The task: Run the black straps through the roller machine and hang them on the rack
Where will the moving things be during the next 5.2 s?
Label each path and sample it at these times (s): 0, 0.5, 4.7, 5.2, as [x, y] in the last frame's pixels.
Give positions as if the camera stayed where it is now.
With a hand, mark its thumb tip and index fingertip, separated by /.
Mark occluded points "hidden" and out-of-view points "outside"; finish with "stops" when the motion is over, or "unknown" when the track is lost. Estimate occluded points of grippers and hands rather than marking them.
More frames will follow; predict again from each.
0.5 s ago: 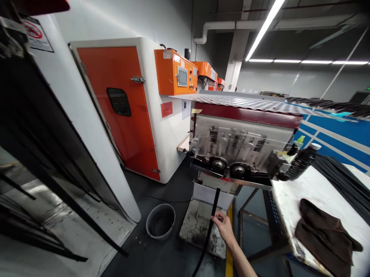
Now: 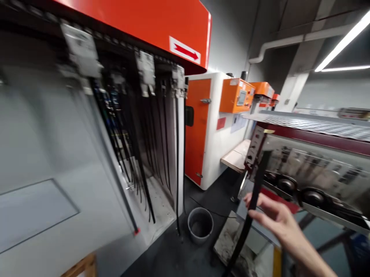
black strap: [250, 215] [158, 181] hidden hidden
right hand: [248, 211]/[249, 210] [160, 160]/[170, 162] outside unknown

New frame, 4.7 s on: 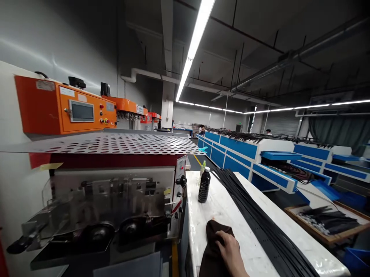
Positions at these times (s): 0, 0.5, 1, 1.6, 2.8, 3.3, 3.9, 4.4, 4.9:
bottle of black liquid: [204, 186] [204, 179] [212, 195] [208, 251] outside outside outside outside outside
white bottle cap: [207, 168] [206, 167] [217, 181] [216, 227] [223, 208] [207, 212] [201, 210] [201, 210] hidden
dark brown cloth: [215, 248] [222, 223] [222, 223] [222, 223] [222, 223] [222, 223] [222, 223] hidden hidden

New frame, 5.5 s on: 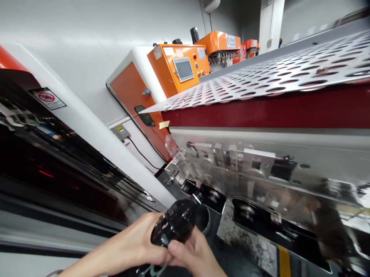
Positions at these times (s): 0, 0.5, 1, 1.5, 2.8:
left hand: [166, 261]/[175, 248] [165, 261]/[173, 247] [168, 261]/[175, 246] [170, 261]/[183, 234] [169, 261]/[185, 232]

